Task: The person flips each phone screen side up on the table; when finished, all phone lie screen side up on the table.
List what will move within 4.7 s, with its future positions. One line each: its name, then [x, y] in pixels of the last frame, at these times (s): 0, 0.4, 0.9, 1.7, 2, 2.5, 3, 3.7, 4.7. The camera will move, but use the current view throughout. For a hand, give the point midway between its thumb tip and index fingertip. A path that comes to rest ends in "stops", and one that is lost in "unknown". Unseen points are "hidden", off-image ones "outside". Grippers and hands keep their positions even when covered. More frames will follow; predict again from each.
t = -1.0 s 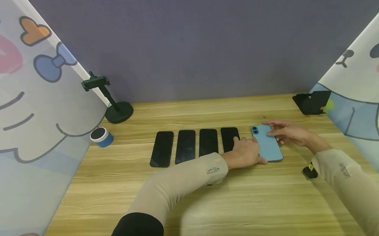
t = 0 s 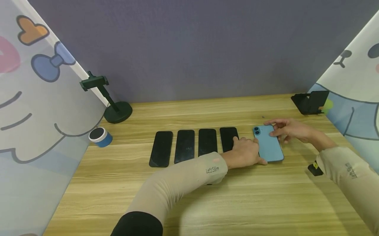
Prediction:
light blue smartphone: [268, 143] [268, 142] [267, 142] [266, 140] [266, 140] [266, 139] [267, 139] [265, 137] [265, 135]
left hand: [267, 153] [268, 154] [278, 149] [283, 148] [282, 148] [280, 148] [281, 148] [276, 147] [263, 135]
right hand: [271, 129] [271, 129] [270, 127] [269, 127] [268, 126] [269, 124] [270, 124] [268, 120] [275, 126]

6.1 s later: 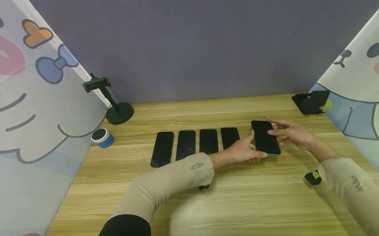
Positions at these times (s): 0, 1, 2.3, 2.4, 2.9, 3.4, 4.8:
light blue smartphone: [265, 138] [260, 142] stops
left hand: [264, 142] [258, 146] [258, 147] [258, 149] [258, 152] stops
right hand: [271, 125] [264, 131] stops

